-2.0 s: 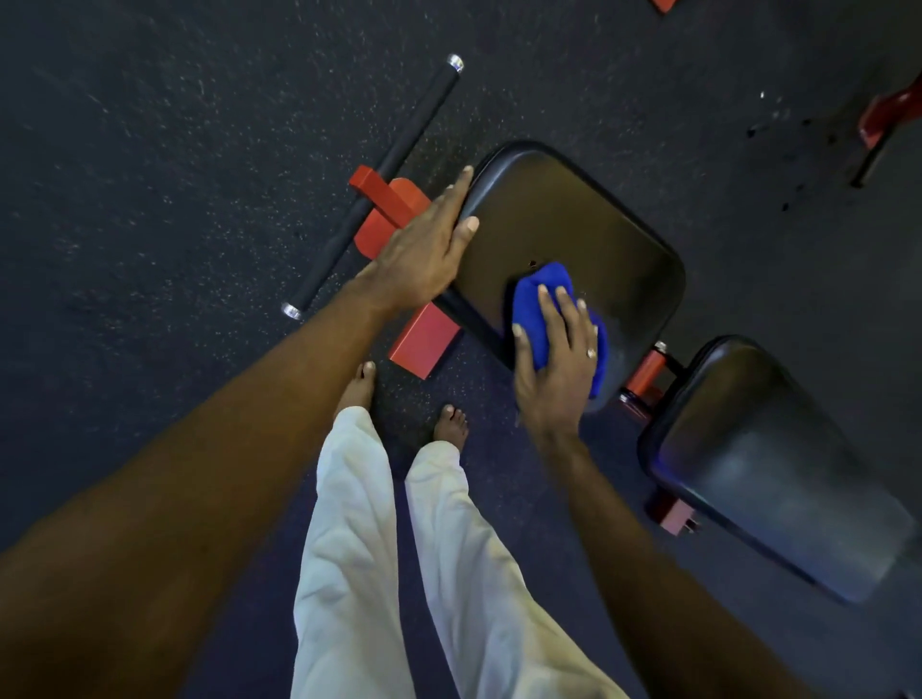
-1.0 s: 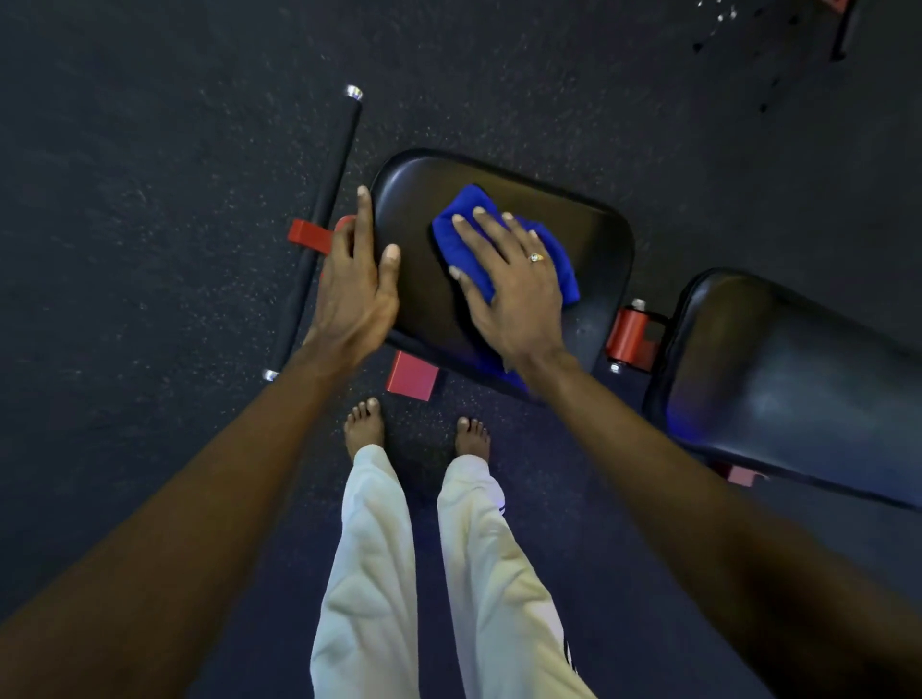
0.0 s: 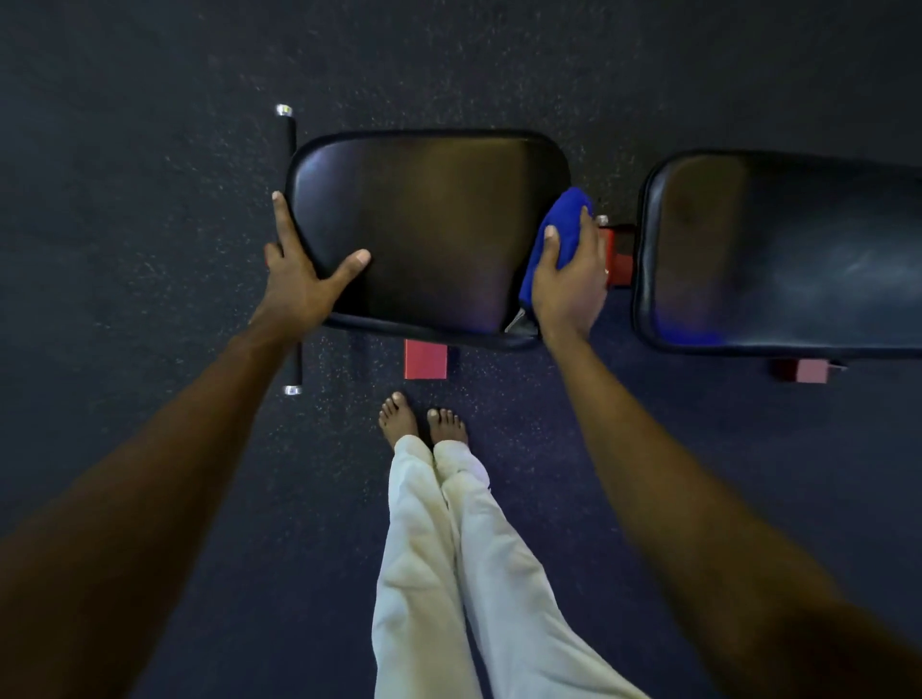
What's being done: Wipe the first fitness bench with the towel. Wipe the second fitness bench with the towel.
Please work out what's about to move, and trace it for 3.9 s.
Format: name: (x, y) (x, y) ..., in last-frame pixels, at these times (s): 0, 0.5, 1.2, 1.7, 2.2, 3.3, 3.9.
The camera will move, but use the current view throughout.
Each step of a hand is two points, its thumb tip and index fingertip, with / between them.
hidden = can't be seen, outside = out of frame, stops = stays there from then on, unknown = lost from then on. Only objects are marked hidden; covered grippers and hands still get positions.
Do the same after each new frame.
blue towel: (558, 245) (475, 333) (533, 298) outside hidden hidden hidden
left hand: (366, 256)/(273, 198) (366, 253)/(274, 199) (337, 233)/(283, 189) outside unknown
right hand: (553, 232)/(582, 216) (447, 360)/(454, 304) (536, 291)/(542, 240) outside unknown

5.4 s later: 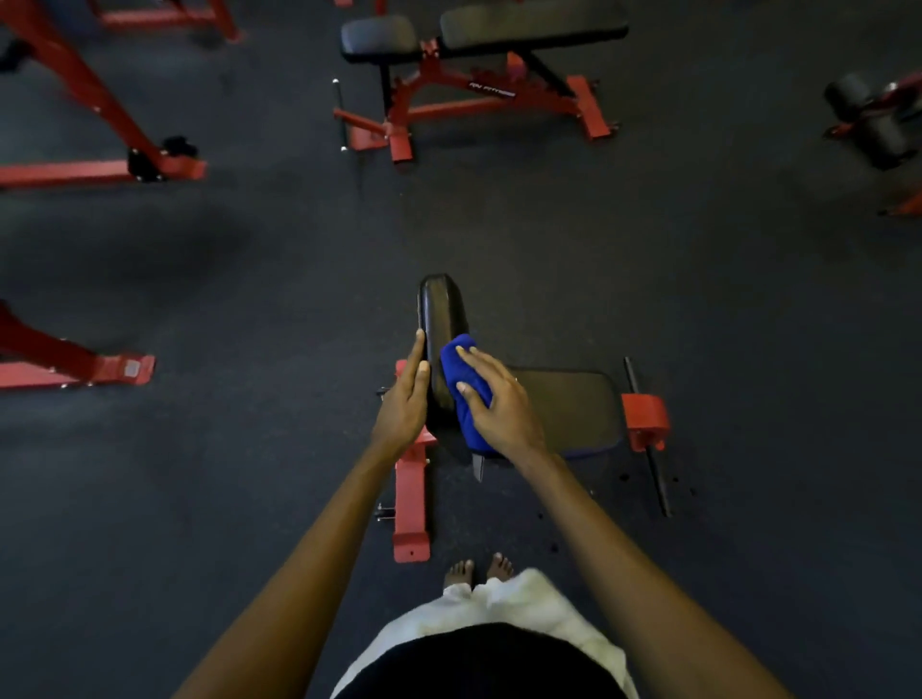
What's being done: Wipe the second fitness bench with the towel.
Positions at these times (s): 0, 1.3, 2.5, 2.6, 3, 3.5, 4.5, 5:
blue towel: (470, 392) (448, 325) (466, 449) (472, 451) (482, 437) (482, 426) (468, 335) (484, 405)
left hand: (428, 363)/(422, 332) (425, 391)/(426, 395) (460, 340)/(426, 322) (457, 344)/(417, 323) (444, 352)/(433, 322) (439, 353)/(429, 325) (435, 354)/(423, 325) (469, 345)/(428, 317)
right hand: (462, 384)/(462, 347) (446, 325)/(431, 296) (478, 431)/(489, 418) (487, 427)/(493, 419) (485, 425)/(486, 416) (482, 400)/(487, 386) (462, 319)/(468, 302) (484, 392)/(482, 383)

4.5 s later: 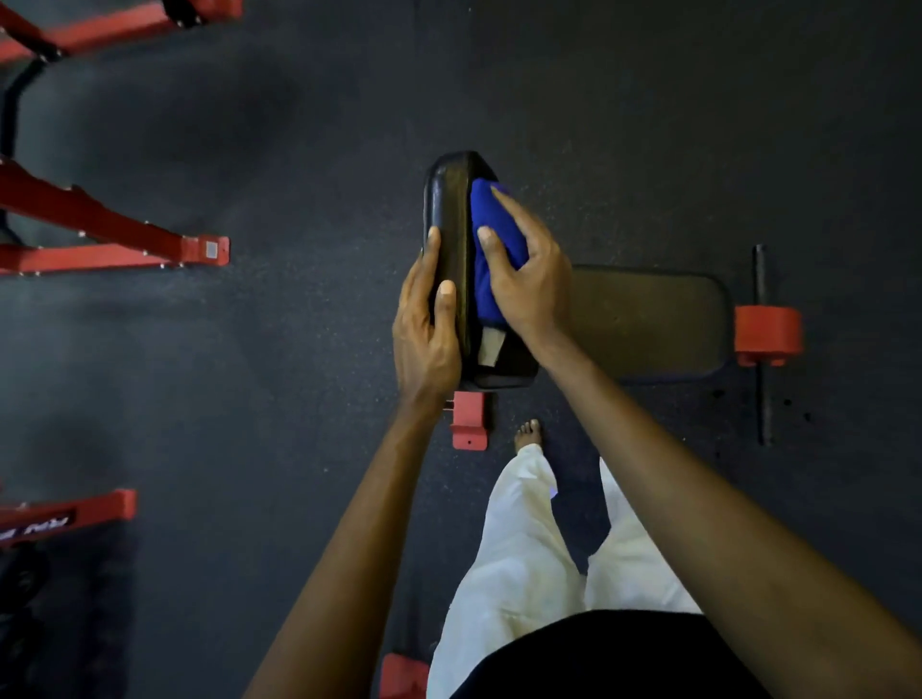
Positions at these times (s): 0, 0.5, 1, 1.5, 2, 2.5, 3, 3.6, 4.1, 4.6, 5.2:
blue towel: (496, 252) (529, 332) (534, 341) (528, 341) (520, 300) (510, 202) (538, 295) (545, 272) (523, 206) (514, 196) (544, 258)
left hand: (441, 286)/(427, 240) (490, 274)/(430, 231) (480, 281)/(428, 245) (476, 286)/(426, 251) (473, 288)/(426, 254) (472, 281)/(428, 246) (497, 215)/(431, 155) (487, 196)/(426, 163) (482, 200)/(424, 162) (472, 193)/(420, 165) (488, 198)/(416, 171)
right hand: (484, 230)/(500, 199) (528, 319)/(532, 302) (530, 334)/(536, 323) (516, 328)/(529, 294) (507, 283)/(515, 241) (495, 189)/(508, 164) (528, 277)/(533, 271) (539, 261)/(540, 260) (504, 184)/(497, 174) (491, 168)/(494, 185) (531, 244)/(527, 245)

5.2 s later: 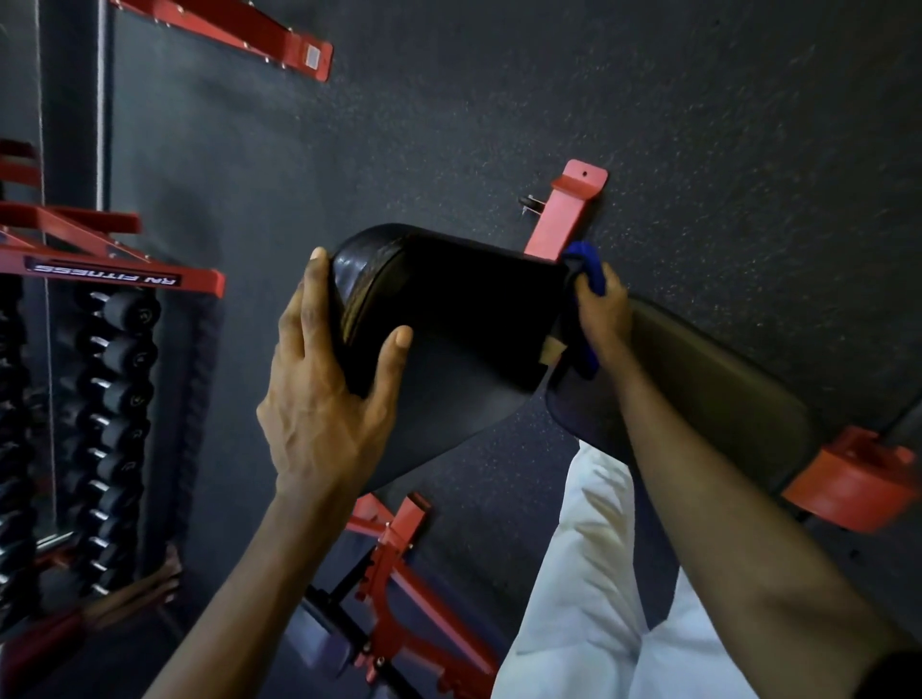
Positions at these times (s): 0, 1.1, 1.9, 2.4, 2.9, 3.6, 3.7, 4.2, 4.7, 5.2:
blue towel: (582, 300) (533, 417) (691, 419) (680, 403) (679, 368) (649, 349) (656, 365) (661, 352) (628, 386) (593, 396)
left hand: (399, 328)/(309, 254) (372, 402)/(277, 351) (585, 426)/(566, 420) (603, 415)/(554, 417) (600, 416)/(558, 421) (597, 422)/(562, 428) (598, 423)/(563, 427) (609, 434)/(578, 445) (660, 461)/(623, 469) (679, 461)/(637, 470)
right hand: (572, 277)/(574, 269) (542, 387)/(534, 384) (684, 429)/(675, 378) (661, 422)/(664, 365) (679, 382)/(649, 349) (635, 358)/(629, 318) (650, 375)/(637, 337) (655, 361)/(636, 320) (620, 403)/(589, 377) (578, 423)/(554, 383)

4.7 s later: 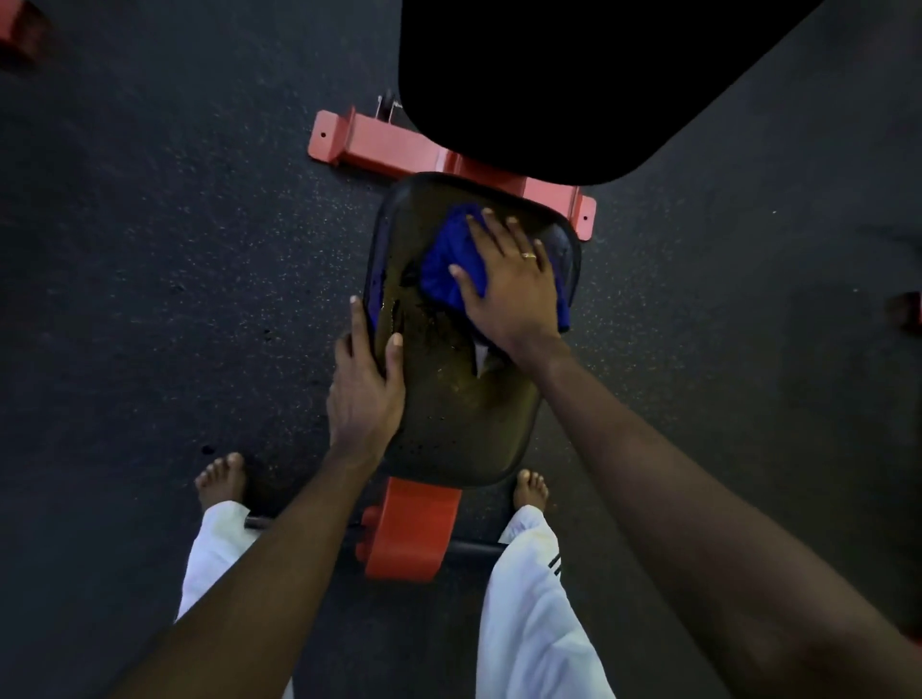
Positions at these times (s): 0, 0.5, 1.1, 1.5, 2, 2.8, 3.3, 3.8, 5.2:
blue towel: (481, 272) (451, 232) (539, 284) (538, 316) (517, 303) (423, 247) (407, 371) (414, 447) (478, 324)
left hand: (398, 339)/(355, 300) (404, 360)/(357, 320) (408, 359)/(360, 315) (406, 356)/(359, 310) (403, 359)/(357, 316) (332, 419)/(336, 386) (327, 309)/(336, 290) (370, 300)/(361, 256) (378, 352)/(351, 319)
right hand: (458, 267)/(477, 220) (406, 219)/(450, 175) (523, 269)/(564, 247) (528, 306)/(570, 281) (481, 294)/(522, 250) (365, 229)/(390, 189) (372, 378)/(377, 330) (379, 473)/(357, 423) (465, 328)/(474, 274)

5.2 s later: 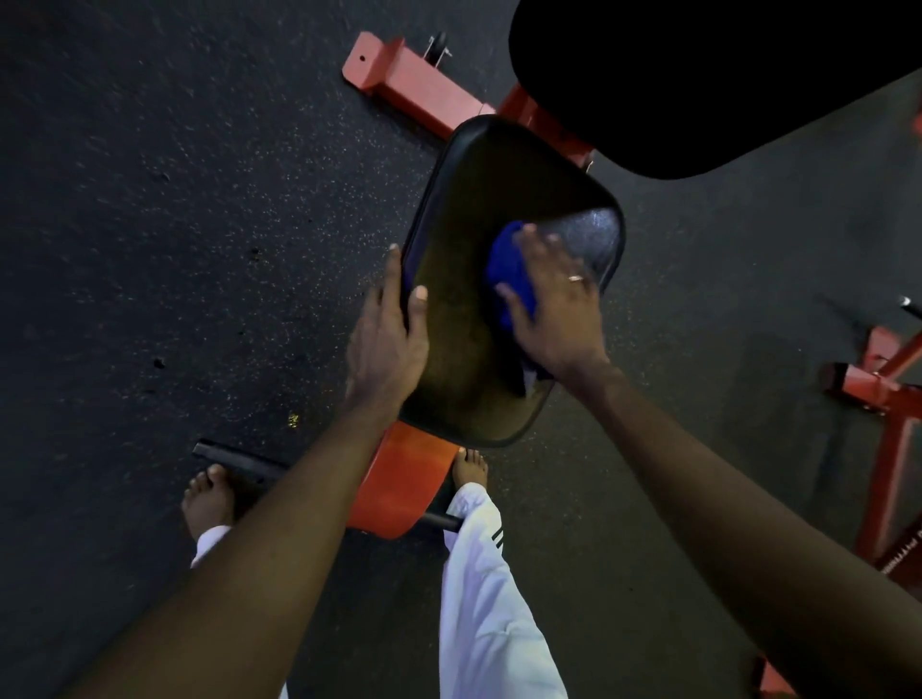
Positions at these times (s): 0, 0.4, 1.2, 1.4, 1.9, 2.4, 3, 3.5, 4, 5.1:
blue towel: (521, 285) (539, 306) (551, 340) (571, 289) (546, 283) (574, 320) (552, 301) (538, 258) (450, 293) (554, 321)
left hand: (419, 288)/(393, 247) (426, 293)/(391, 249) (423, 293)/(389, 254) (420, 293)/(388, 255) (422, 302)/(391, 254) (422, 306)/(390, 257) (422, 305)/(394, 257) (417, 303)/(394, 255) (336, 344)/(344, 317) (426, 302)/(393, 258)
right hand: (508, 287)/(530, 234) (518, 312)/(545, 265) (533, 346)/(561, 303) (550, 272)/(584, 237) (508, 267)/(545, 225) (651, 266)/(640, 251) (482, 289)/(508, 234) (522, 232)/(567, 193) (408, 274)/(435, 225) (540, 304)/(564, 255)

